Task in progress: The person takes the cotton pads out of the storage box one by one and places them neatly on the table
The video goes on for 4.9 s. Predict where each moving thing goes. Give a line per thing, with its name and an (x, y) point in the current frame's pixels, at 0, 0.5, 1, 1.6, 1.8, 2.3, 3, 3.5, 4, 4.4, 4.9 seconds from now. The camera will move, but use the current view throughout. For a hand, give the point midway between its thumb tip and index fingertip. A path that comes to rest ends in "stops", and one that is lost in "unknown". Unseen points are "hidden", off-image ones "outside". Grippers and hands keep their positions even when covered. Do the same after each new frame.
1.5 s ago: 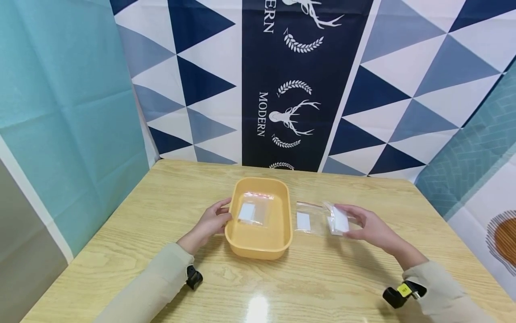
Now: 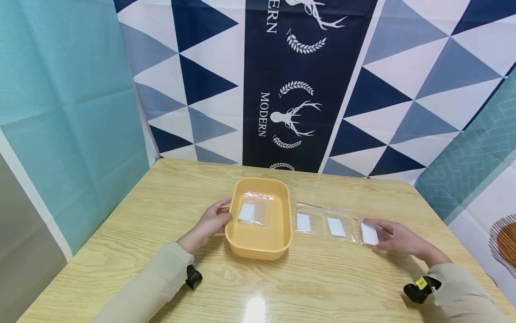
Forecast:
right hand: (376, 234) (379, 225) (375, 234) (374, 232) (375, 222) (368, 204) (343, 192) (325, 186) (311, 177) (296, 172) (283, 166)

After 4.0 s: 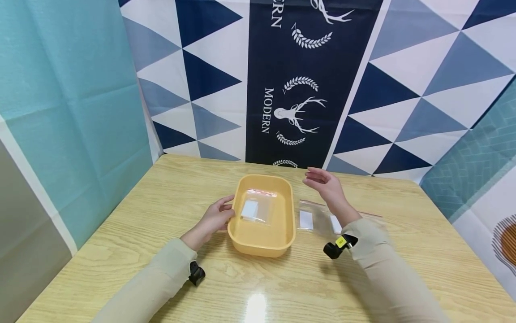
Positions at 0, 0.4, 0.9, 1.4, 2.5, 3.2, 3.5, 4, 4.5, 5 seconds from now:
white cotton pad in clear zip bag: (253, 208) (253, 208) (253, 208) (253, 208) (253, 208) (250, 208) (250, 206) (251, 198) (256, 189) (262, 183)
right hand: (314, 175) (300, 169) (287, 164) (273, 170) (259, 193) (259, 208) (261, 207) (262, 200) (266, 190) (272, 184)

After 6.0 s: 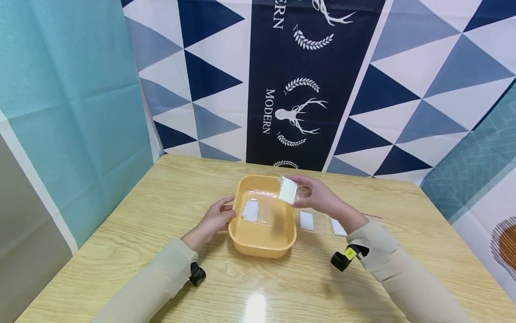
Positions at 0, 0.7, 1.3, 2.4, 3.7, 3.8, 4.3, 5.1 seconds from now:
white cotton pad in clear zip bag: (289, 190) (311, 217) (316, 248) (315, 267) stops
right hand: (297, 191) (322, 217) (324, 247) (324, 254) (304, 208) (301, 206) (294, 195) (284, 178)

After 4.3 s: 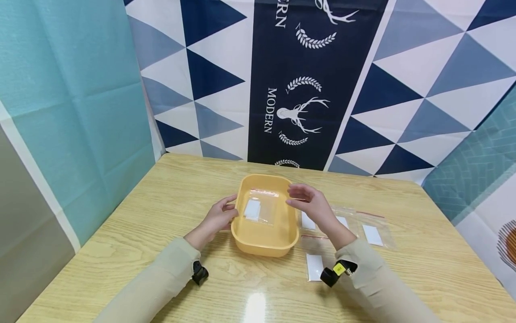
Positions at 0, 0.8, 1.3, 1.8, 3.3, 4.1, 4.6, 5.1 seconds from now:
white cotton pad in clear zip bag: (255, 209) (255, 209) (255, 209) (255, 209) (254, 208) (255, 198) (257, 190) (262, 189)
right hand: (296, 194) (285, 177) (279, 171) (274, 174) (262, 208) (264, 198) (265, 191) (269, 191)

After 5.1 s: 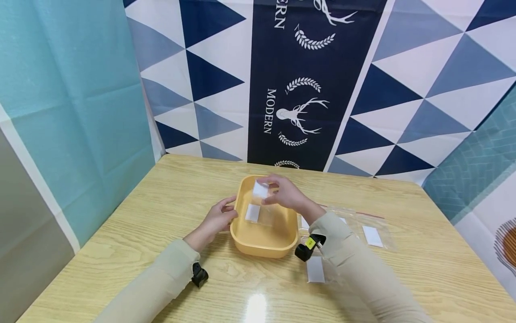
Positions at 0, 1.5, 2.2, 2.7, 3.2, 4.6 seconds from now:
white cotton pad in clear zip bag: (261, 189) (322, 226) (362, 252) (356, 260) (352, 266) (347, 263)
right hand: (268, 192) (328, 229) (367, 255) (361, 263) (358, 269) (339, 222)

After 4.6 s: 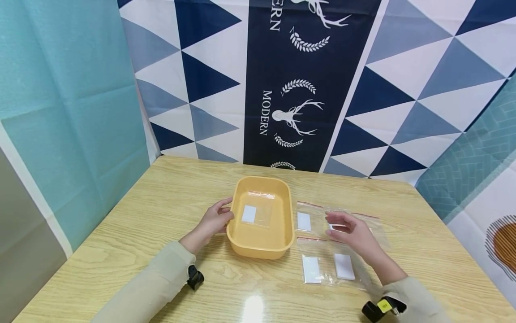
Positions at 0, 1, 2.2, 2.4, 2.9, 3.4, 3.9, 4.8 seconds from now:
right hand: (334, 222) (306, 194) (276, 174) (275, 172) (266, 179) (261, 191) (259, 210) (262, 206)

